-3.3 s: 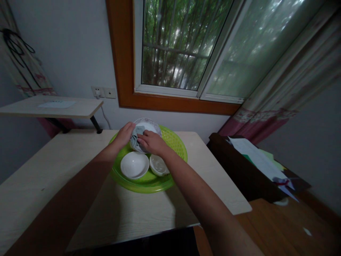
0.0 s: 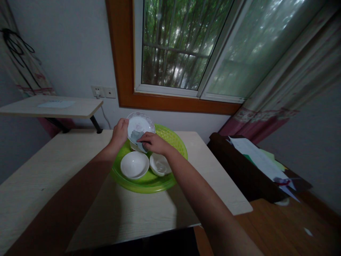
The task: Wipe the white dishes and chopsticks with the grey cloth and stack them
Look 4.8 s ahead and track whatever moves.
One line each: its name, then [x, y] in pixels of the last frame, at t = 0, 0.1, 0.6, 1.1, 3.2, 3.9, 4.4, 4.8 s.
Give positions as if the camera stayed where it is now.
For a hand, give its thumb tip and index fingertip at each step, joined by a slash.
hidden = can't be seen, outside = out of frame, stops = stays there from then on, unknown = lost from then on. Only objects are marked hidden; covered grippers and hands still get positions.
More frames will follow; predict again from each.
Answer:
grey cloth: [138, 138] [137, 138] [136, 138] [135, 134] [157, 142] [161, 123] [151, 130] [141, 134]
right hand: [145, 144]/[137, 142] [145, 145]/[136, 143] [144, 145]/[134, 143] [140, 144]/[130, 138] [157, 129]/[157, 130] [160, 124]/[160, 123] [151, 132]/[150, 126] [142, 140]/[142, 133]

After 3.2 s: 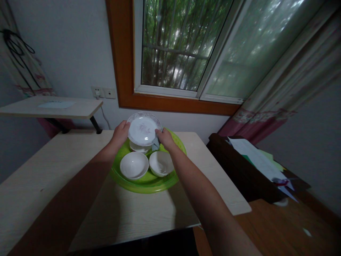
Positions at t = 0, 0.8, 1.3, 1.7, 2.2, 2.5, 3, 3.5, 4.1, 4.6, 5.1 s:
white patterned dish: [143, 129] [145, 127] [140, 130] [135, 130] [138, 130] [143, 138] [145, 136] [144, 142] [145, 141] [141, 138] [139, 134]
grey cloth: [156, 143] [161, 124] [151, 130] [141, 134] [138, 137] [152, 130] [157, 126] [143, 129] [151, 132] [143, 124] [147, 122]
right hand: [157, 130]/[157, 130] [159, 125]/[159, 123] [150, 133]/[150, 127] [142, 140]/[142, 134] [137, 144]/[136, 136] [153, 126]/[158, 124] [159, 123]/[159, 124] [146, 132]/[145, 129] [154, 132]/[150, 128] [151, 133]/[140, 125] [152, 130]/[143, 118]

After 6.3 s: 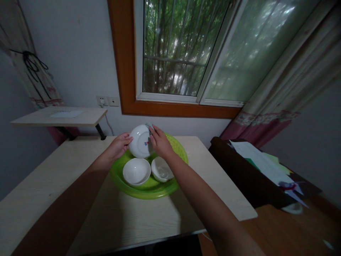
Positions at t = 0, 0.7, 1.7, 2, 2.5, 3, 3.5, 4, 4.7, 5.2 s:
grey cloth: [150, 130] [150, 133] [146, 135] [140, 134] [136, 136] [139, 136] [138, 139] [139, 141] [138, 138] [140, 144]
right hand: [150, 137]/[147, 128] [153, 135]/[150, 127] [148, 140]/[144, 130] [146, 143]/[140, 133] [141, 151]/[135, 141] [142, 148]/[139, 140] [142, 149]/[138, 142] [142, 148]/[139, 145] [141, 149]/[137, 141] [142, 150]/[140, 148]

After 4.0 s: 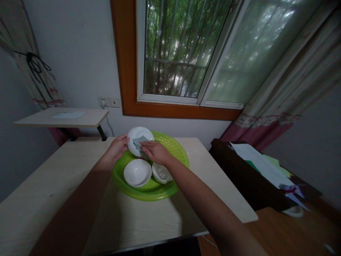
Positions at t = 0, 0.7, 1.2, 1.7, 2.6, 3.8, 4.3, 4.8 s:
grey cloth: [140, 143] [140, 140] [141, 145] [149, 143] [144, 144] [146, 133] [147, 136] [154, 134]
left hand: [132, 139]/[132, 136] [133, 139]/[133, 136] [132, 139]/[133, 136] [132, 139]/[133, 136] [133, 139]/[134, 135] [139, 143]/[140, 139] stops
right hand: [144, 150]/[140, 146] [143, 151]/[138, 143] [144, 151]/[141, 150] [148, 145]/[149, 145] [149, 152]/[142, 147] [149, 140]/[147, 130] [152, 140]/[147, 130] [158, 139]/[151, 128]

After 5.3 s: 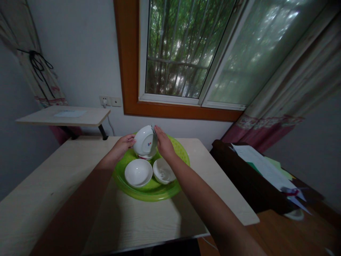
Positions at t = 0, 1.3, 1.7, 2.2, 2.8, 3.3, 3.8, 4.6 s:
grey cloth: [155, 137] [146, 137] [153, 135] [148, 139] [140, 139] [155, 134] [153, 134] [147, 136]
right hand: [158, 139]/[152, 127] [148, 142]/[143, 132] [154, 137]/[151, 128] [155, 140]/[149, 128] [149, 143]/[141, 136] [158, 137]/[156, 126] [156, 138]/[153, 127] [155, 141]/[145, 132]

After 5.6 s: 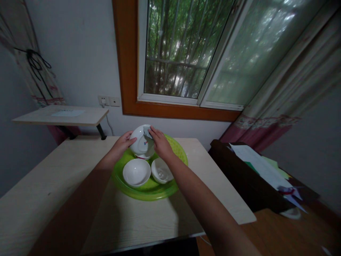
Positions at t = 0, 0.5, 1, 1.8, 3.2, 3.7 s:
grey cloth: [147, 134] [144, 135] [148, 133] [155, 131] [139, 136] [144, 135]
left hand: [138, 139]/[137, 133] [140, 146]/[136, 137] [138, 144]/[133, 136] [139, 143]/[133, 133] stops

